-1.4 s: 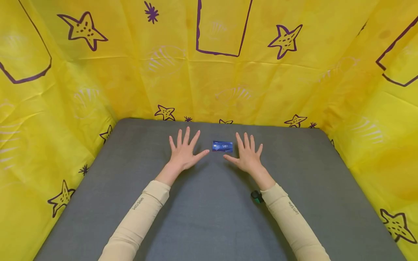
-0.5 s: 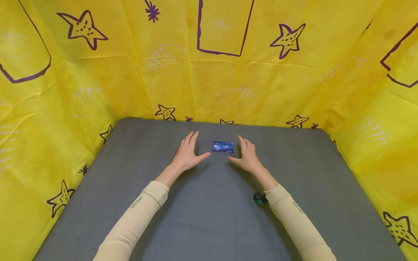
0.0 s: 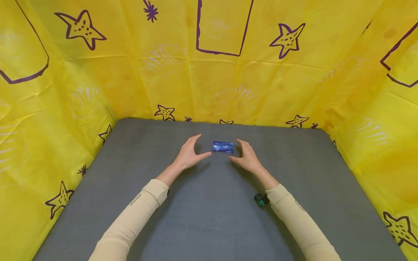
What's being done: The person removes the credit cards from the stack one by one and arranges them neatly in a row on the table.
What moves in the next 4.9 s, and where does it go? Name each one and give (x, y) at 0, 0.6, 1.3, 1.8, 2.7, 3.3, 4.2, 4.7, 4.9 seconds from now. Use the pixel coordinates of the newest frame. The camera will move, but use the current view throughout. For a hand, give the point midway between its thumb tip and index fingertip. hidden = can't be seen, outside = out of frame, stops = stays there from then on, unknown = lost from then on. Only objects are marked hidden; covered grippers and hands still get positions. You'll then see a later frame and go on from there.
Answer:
left hand: (203, 144) (204, 145) (210, 148) (212, 148) stops

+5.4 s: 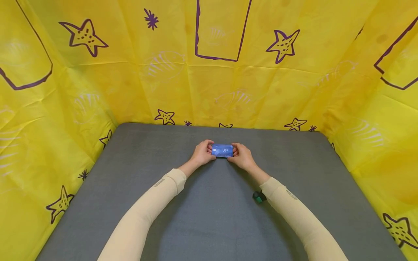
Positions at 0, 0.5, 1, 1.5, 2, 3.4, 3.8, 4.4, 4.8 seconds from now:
blue VIP card: (222, 150) (219, 151) (218, 155) (214, 159) (209, 165) (181, 179) (172, 181) (161, 183) (158, 183)
left hand: (212, 151) (209, 152) (207, 156) (203, 161) (197, 166) (169, 181) (161, 183) (150, 186) (146, 185)
right hand: (228, 153) (225, 153) (224, 157) (220, 161) (215, 167) (187, 182) (179, 185) (167, 187) (164, 186)

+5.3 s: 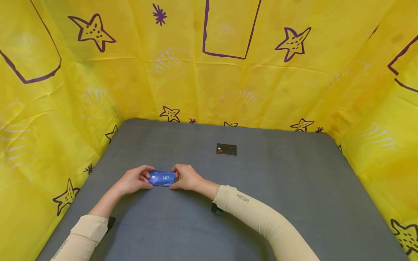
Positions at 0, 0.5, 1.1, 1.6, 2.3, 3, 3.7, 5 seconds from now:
left hand: (150, 180) (150, 178) (151, 178) (151, 178) (156, 176) (176, 173) (193, 174) (210, 184)
right hand: (167, 182) (167, 180) (167, 180) (168, 179) (172, 178) (186, 174) (203, 174) (224, 183)

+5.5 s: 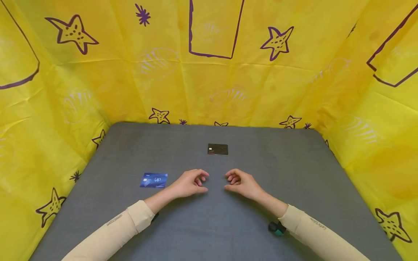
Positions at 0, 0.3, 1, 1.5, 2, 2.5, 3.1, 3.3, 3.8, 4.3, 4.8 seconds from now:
left hand: (205, 185) (205, 182) (207, 169) (207, 159) (207, 154) (207, 150) stops
right hand: (223, 184) (225, 180) (226, 168) (225, 161) (225, 155) (224, 151) stops

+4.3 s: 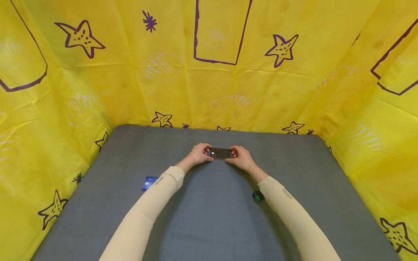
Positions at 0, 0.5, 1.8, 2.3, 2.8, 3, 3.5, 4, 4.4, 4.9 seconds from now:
plain black chip card: (221, 154) (220, 153) (219, 154) (218, 157) (217, 160) (215, 162) (212, 167) (210, 171) (207, 176) (200, 181)
left hand: (210, 154) (210, 154) (209, 155) (208, 158) (206, 161) (205, 163) (201, 168) (198, 173) (195, 178) (188, 183)
right hand: (225, 156) (225, 155) (225, 157) (224, 160) (222, 163) (221, 164) (218, 169) (216, 174) (213, 178) (207, 183)

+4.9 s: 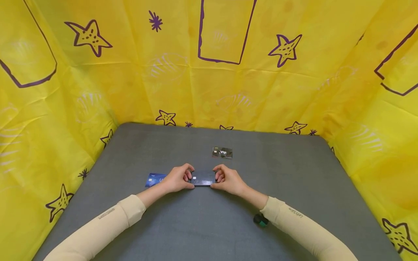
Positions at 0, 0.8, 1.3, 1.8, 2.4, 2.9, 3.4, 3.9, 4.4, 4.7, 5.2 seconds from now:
plain black chip card: (203, 178) (194, 182) (189, 182) (187, 183) stops
left hand: (191, 180) (181, 184) (176, 184) (173, 185) (172, 185) (172, 185) (172, 185) (172, 185) (172, 185) (173, 185) (179, 183)
right hand: (209, 180) (200, 185) (195, 185) (192, 185) (191, 186) (191, 186) (190, 187) (191, 186) (191, 186) (191, 186) (194, 185)

